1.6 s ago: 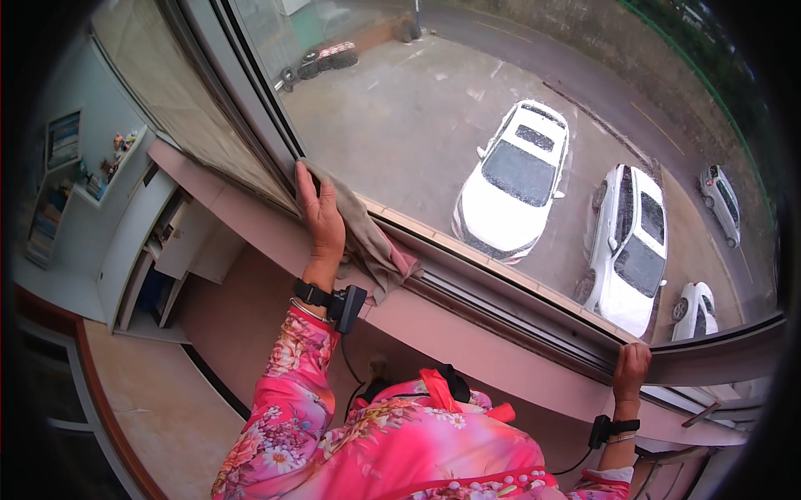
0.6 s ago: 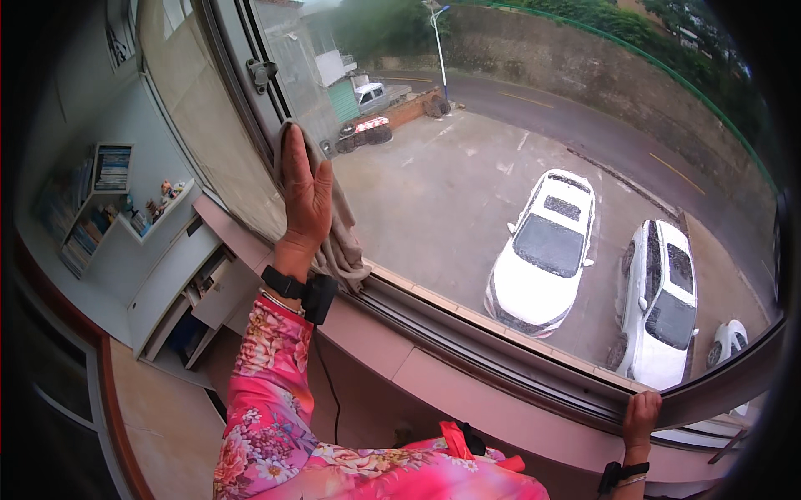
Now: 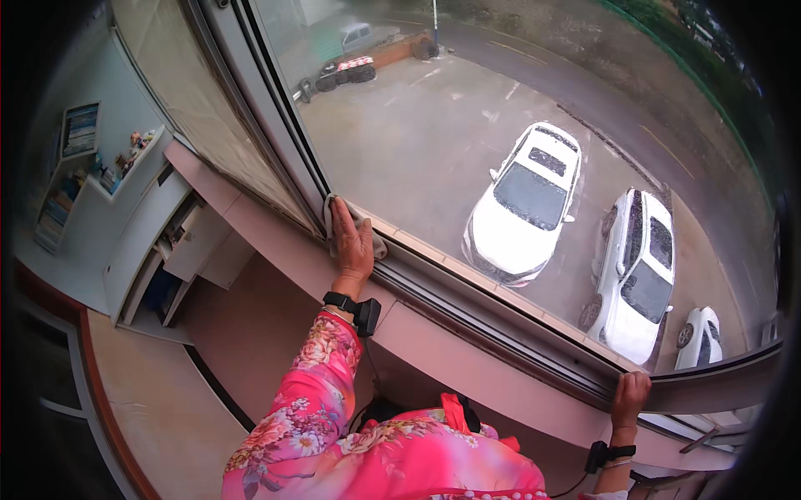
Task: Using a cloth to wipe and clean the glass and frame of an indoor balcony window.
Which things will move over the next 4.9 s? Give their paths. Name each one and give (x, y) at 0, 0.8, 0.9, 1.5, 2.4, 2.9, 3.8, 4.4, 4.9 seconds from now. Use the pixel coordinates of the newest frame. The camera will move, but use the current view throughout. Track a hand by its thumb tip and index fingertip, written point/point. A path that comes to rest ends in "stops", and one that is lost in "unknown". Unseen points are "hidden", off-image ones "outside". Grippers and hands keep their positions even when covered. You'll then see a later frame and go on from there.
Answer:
gray and pink cleaning cloth: (370, 237) (360, 252) (363, 256) (360, 259) (360, 262) (379, 263) (380, 263) (384, 255) (379, 266)
left hand: (368, 220)/(338, 197) (338, 220)/(334, 193) (342, 227)/(339, 202) (341, 229)/(343, 205) (342, 234)/(342, 211) (371, 248)/(359, 228) (361, 227)/(347, 211) (368, 237)/(360, 215) (363, 235)/(354, 215)

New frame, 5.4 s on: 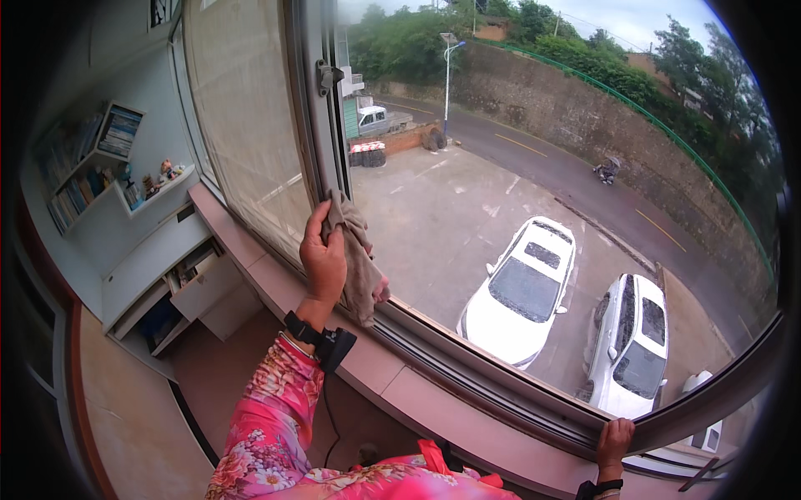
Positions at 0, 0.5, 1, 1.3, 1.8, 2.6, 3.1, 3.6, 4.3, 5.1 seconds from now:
gray and pink cleaning cloth: (357, 256) (354, 253) (343, 182) (349, 240) (316, 112) (309, 92) outside outside outside hidden
left hand: (336, 226)/(330, 200) (352, 236)/(360, 209) (335, 146)/(337, 114) (344, 220)/(339, 190) (303, 73)/(303, 34) (331, 35)/(336, 4) outside outside unknown

